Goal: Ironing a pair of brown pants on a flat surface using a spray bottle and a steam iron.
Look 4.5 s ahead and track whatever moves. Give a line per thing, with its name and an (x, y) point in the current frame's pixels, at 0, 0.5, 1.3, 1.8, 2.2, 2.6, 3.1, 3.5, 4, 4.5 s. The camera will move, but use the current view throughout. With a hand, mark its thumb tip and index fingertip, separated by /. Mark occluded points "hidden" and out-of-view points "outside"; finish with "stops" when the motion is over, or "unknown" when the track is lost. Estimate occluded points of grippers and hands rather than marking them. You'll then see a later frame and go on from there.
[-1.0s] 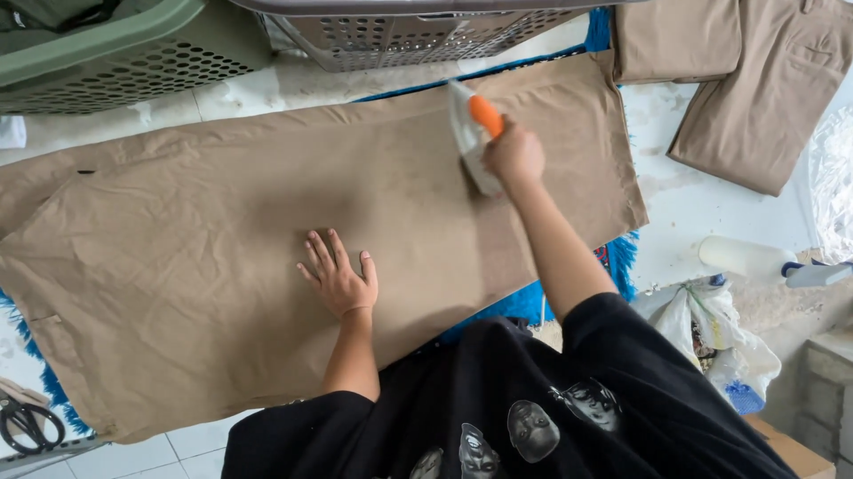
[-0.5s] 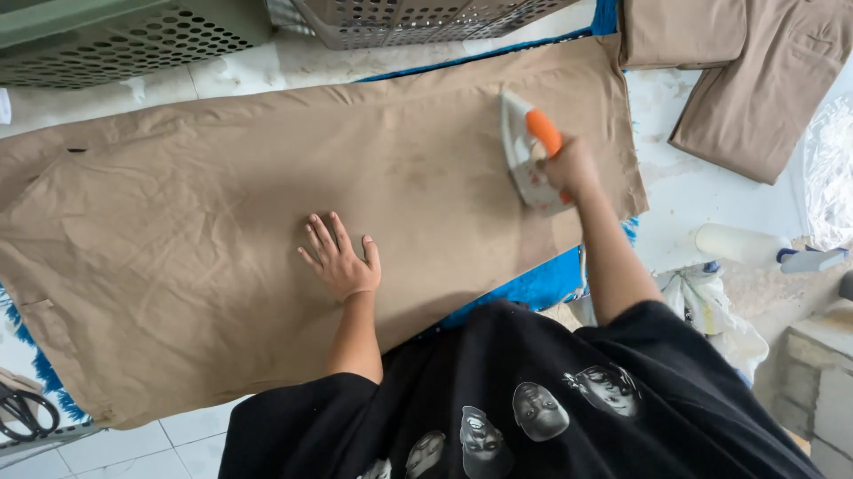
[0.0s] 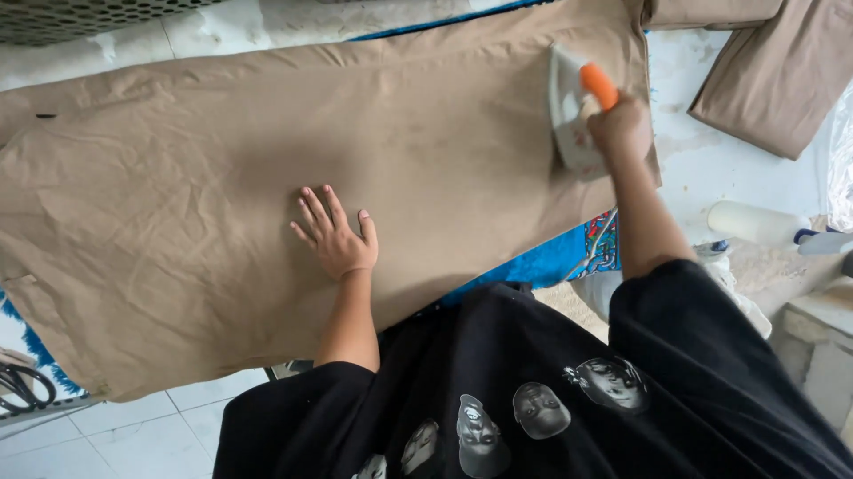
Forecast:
white iron with orange handle: (584, 109) (519, 214) (479, 234) (617, 152) (523, 205) (537, 170) (549, 157) (509, 155) (527, 135) (541, 104)
left hand: (363, 215)/(326, 187) (362, 211)/(326, 186) (420, 295)/(397, 262) (418, 296)/(407, 261) (400, 258)/(373, 228) (392, 227)/(359, 198) stops
right hand: (598, 115)/(610, 94) (529, 235)/(537, 219) (479, 262)/(485, 259) (627, 149)/(636, 144) (532, 224)/(531, 212) (552, 186)/(562, 166) (554, 184)/(560, 161) (529, 173)/(535, 154) (532, 158)/(539, 136) (554, 116)/(567, 93)

